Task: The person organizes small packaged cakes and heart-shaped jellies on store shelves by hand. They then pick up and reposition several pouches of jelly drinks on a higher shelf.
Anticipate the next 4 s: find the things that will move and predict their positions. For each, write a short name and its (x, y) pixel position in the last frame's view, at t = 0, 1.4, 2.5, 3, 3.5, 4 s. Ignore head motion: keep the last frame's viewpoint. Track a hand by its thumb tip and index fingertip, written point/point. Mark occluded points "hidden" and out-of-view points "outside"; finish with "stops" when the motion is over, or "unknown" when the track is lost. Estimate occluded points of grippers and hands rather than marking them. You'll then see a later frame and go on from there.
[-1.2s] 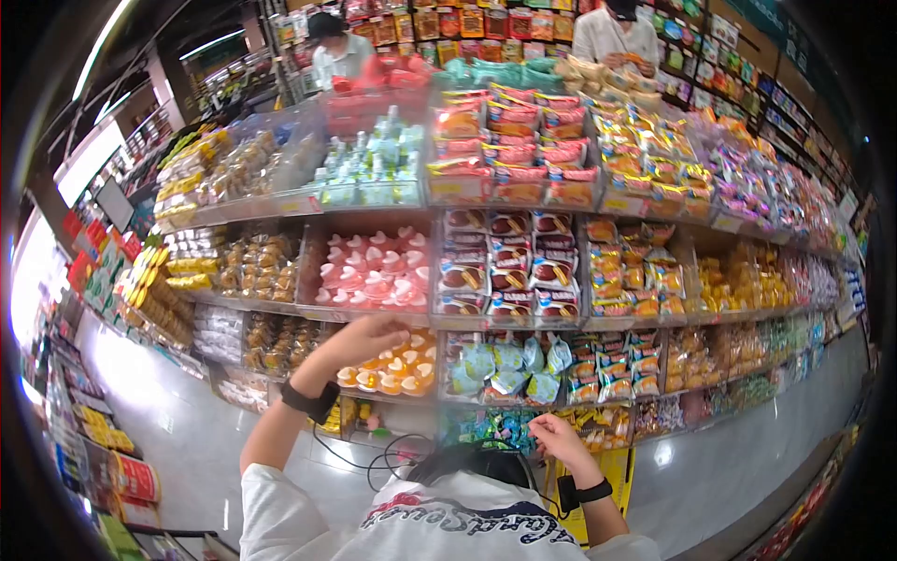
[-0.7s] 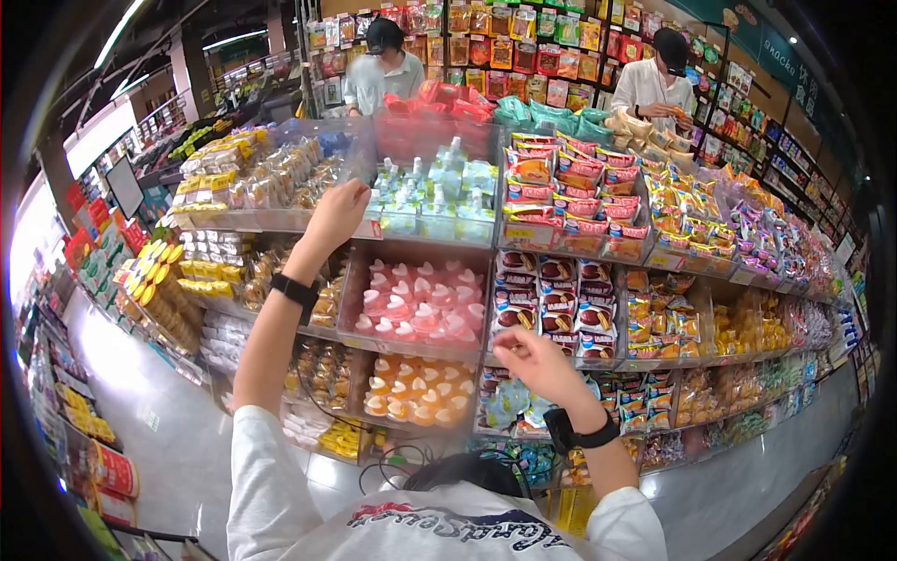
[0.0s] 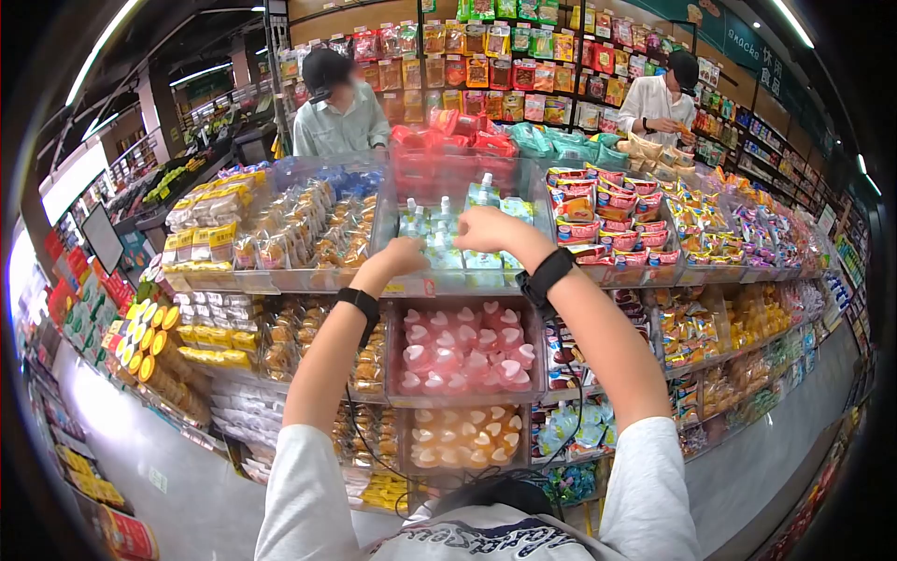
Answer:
pale green-blue spouted jelly pouch: (443, 240) (444, 254) (449, 260) (446, 261) (449, 247) (450, 251)
left hand: (427, 266)/(422, 251) (419, 273)/(419, 248) (413, 268)/(412, 240) (420, 274)/(417, 242) (437, 285)/(424, 262) (434, 285)/(425, 265)
right hand: (453, 247)/(464, 238) (453, 251)/(446, 233) (456, 289)/(444, 247) (454, 274)/(440, 245) (446, 226)/(435, 226) (449, 241)/(443, 233)

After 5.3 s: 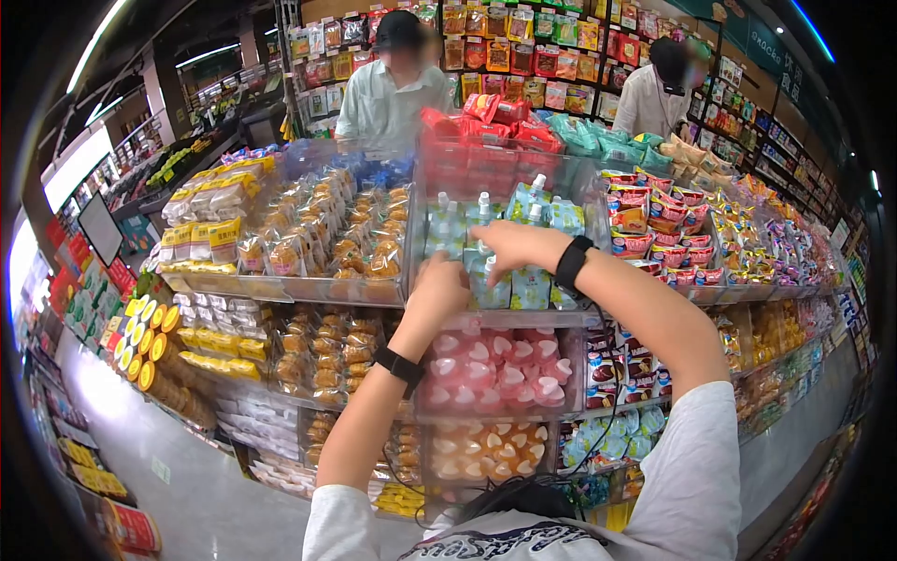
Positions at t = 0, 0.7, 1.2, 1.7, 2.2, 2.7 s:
pale green-blue spouted jelly pouch: (481, 257) (483, 260) (483, 262) (487, 274) stops
left hand: (464, 288)/(462, 281) (468, 290)/(466, 282) (467, 293)/(464, 285) (467, 292)/(463, 283) (470, 290)/(466, 246) (472, 293)/(470, 263)
right hand: (491, 284)/(480, 242) (479, 256)/(485, 247) (475, 252)/(490, 247) (479, 266)/(498, 265) (500, 259)/(491, 256) (490, 223)/(479, 214)

